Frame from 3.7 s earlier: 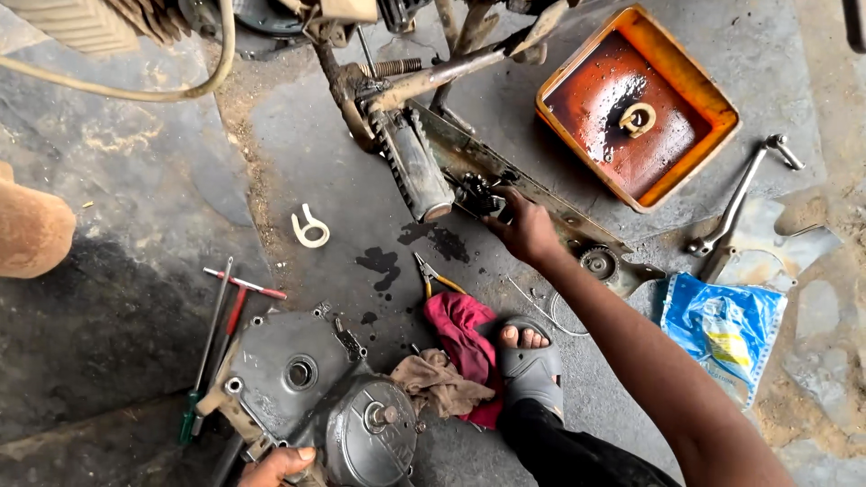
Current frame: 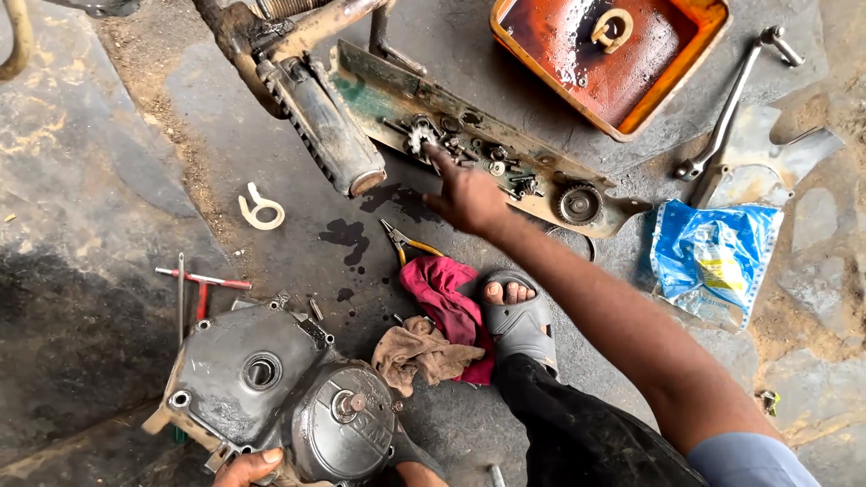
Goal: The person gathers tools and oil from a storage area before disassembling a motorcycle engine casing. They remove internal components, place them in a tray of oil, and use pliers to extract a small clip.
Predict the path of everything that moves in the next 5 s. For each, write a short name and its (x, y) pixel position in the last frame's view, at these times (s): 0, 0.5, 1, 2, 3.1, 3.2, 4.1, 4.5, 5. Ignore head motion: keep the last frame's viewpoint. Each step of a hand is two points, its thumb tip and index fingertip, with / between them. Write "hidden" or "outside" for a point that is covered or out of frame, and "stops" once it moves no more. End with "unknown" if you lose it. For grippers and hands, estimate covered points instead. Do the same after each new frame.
gray metal engine casing cover: (287, 392) (286, 393) (286, 395) (294, 396) (289, 394) (288, 394) (295, 372) (276, 411) outside
small metal ring clip: hidden hidden hidden hidden hidden hidden hidden (396, 384) outside
right hand: (429, 200)/(436, 144) (448, 190)/(443, 131) (472, 196)/(465, 156) (461, 143)/(468, 153) (451, 143)/(447, 137) (448, 143)/(442, 132) (479, 167)/(483, 162) (412, 387)/(387, 370) outside

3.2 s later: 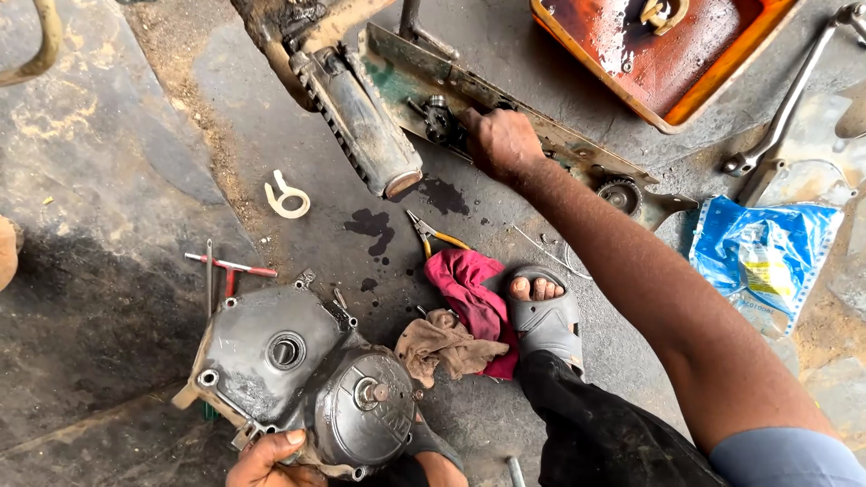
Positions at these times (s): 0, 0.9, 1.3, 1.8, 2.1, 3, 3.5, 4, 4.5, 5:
gray metal engine casing cover: (309, 380) (315, 366) (298, 409) outside outside (273, 376) (247, 358) (261, 334) (264, 297) (248, 299)
brown rag: (445, 348) (445, 348) (445, 348) (445, 348) (445, 348) (355, 347) (292, 346) (259, 343) (245, 382) (118, 461)
small metal ring clip: hidden hidden (419, 391) outside hidden hidden hidden hidden hidden hidden
left hand: (290, 438)/(295, 417) (299, 431)/(291, 397) (290, 475)/(281, 426) outside outside (243, 434)/(240, 377) (220, 421)/(219, 370) (230, 388)/(235, 337) (253, 339)/(257, 310) (246, 329)/(251, 311)
right hand: (475, 130)/(469, 118) (508, 158)/(512, 152) (436, 395)/(410, 376) outside (406, 449)/(368, 427) (437, 298)/(427, 291) (338, 319)/(332, 317) (316, 300)/(304, 295) (330, 272)/(329, 272) (302, 273)/(300, 271)

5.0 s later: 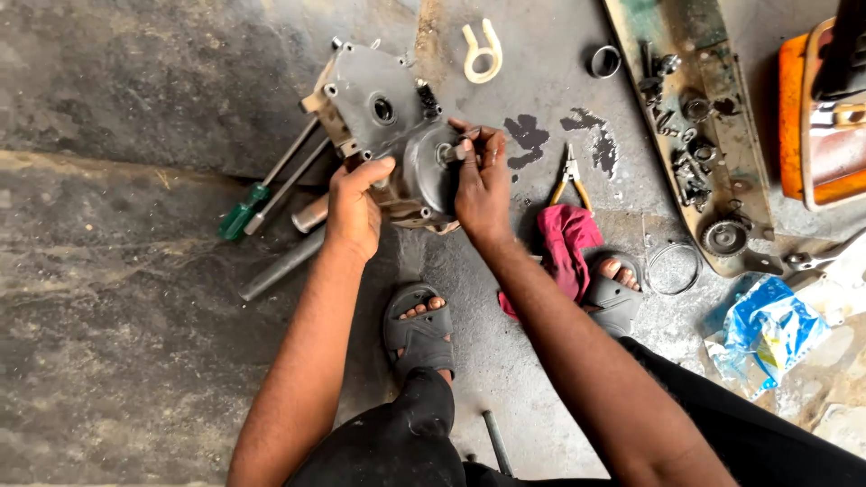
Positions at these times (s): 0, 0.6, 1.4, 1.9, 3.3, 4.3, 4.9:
gray metal engine casing cover: (392, 135) (403, 127) (408, 128) (419, 121) (425, 121) (434, 130) (444, 126)
yellow-handled circlip pliers: (570, 176) (570, 176) (570, 176) (570, 176) (561, 177) hidden (561, 151)
left hand: (380, 165)/(381, 150) (397, 158)/(381, 147) (411, 186)/(434, 142) (454, 179)/(467, 129) (474, 174)/(469, 154) (481, 187)/(476, 164) (485, 179)/(477, 158)
right hand: (464, 143)/(465, 140) (472, 146)/(472, 142) (477, 159)/(479, 155) (496, 164)/(492, 151) (549, 198)/(574, 187) (575, 170)/(599, 170) (571, 169)/(580, 150)

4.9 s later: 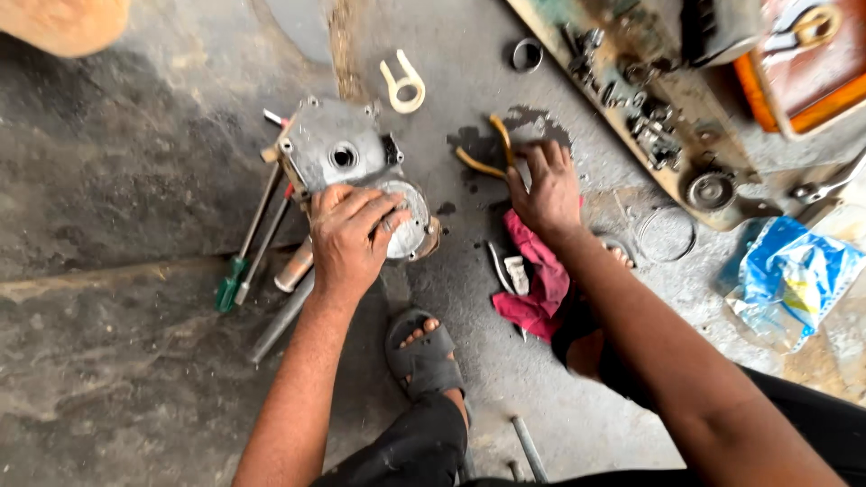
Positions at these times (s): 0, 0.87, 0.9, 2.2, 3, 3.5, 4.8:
yellow-handled circlip pliers: (498, 157) (497, 121) (502, 119) (462, 188) (460, 193) (458, 190) (441, 184)
right hand: (515, 170)/(519, 149) (490, 158)/(483, 111) (486, 161)/(471, 112) (492, 189)/(480, 126) (488, 199)/(475, 138) (487, 201)/(471, 127) (456, 193)/(449, 146)

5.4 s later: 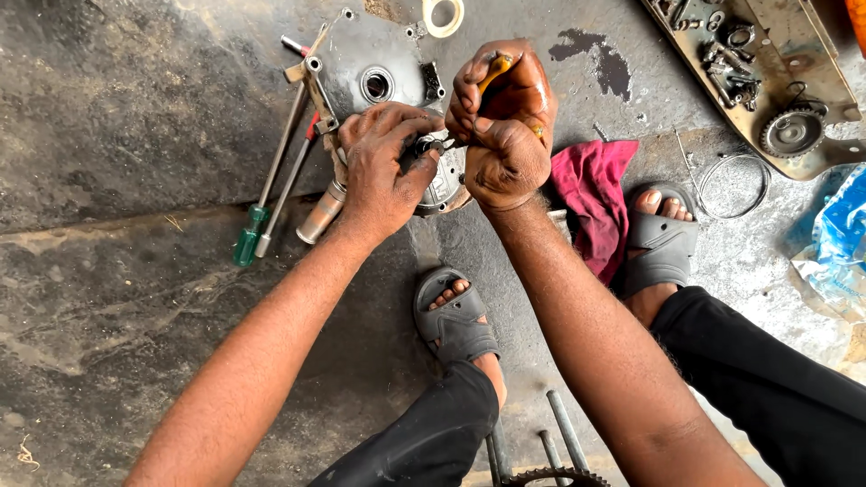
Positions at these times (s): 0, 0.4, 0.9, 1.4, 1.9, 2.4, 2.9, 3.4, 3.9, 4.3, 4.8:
yellow-handled circlip pliers: (476, 108) (473, 113) (492, 116) (481, 109) (477, 112) (505, 116) (478, 120) (473, 121) (473, 106) (488, 156) (503, 140)
left hand: (435, 157)/(437, 129) (435, 157)/(437, 123) (431, 157)/(438, 120) (431, 159)/(436, 125) (422, 165)/(436, 123) (423, 163)/(437, 121) (421, 162)/(434, 127) (416, 159)/(432, 126) (411, 161)/(425, 117) (416, 174)/(421, 100) (416, 138)/(384, 78)
right hand: (488, 132)/(483, 78) (481, 136)/(475, 86) (486, 128)/(482, 110) (503, 144)/(478, 74) (486, 141)/(477, 91) (495, 134)/(488, 111) (503, 156)/(475, 63) (479, 156)/(476, 102) (476, 127)/(468, 89) (494, 127)/(491, 127) (486, 148)/(500, 120)

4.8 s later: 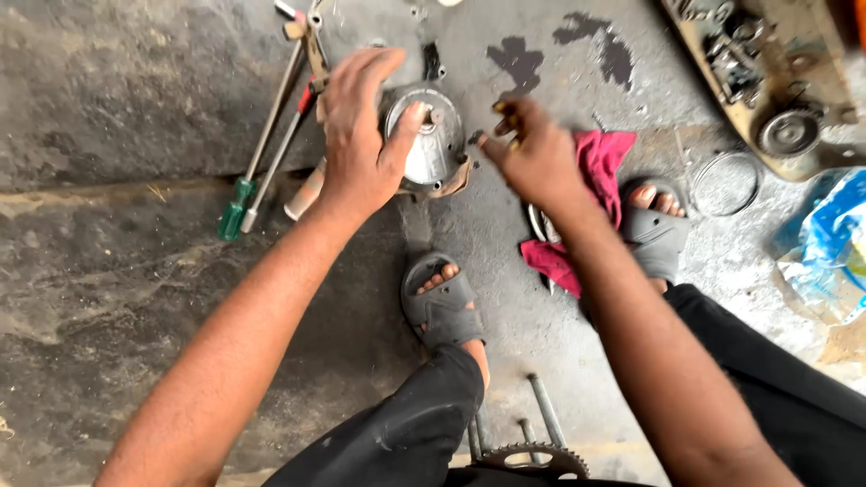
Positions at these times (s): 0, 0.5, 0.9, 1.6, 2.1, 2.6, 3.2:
gray metal engine casing cover: (399, 92) (384, 86) (379, 86) (389, 85) (390, 110) (392, 143) (392, 143)
yellow-handled circlip pliers: (506, 124) (480, 155) (480, 155) (480, 155) (480, 155) (480, 155) hidden
crimson rag: (598, 183) (598, 183) (569, 210) outside hidden hidden hidden
left hand: (420, 115)/(392, 50) (361, 63)/(332, 68) (353, 61)/(314, 70) (362, 64)/(317, 71) (454, 239)/(412, 124) unknown
right hand: (489, 131)/(506, 102) (458, 185)/(472, 117) (561, 245)/(569, 192) outside unknown

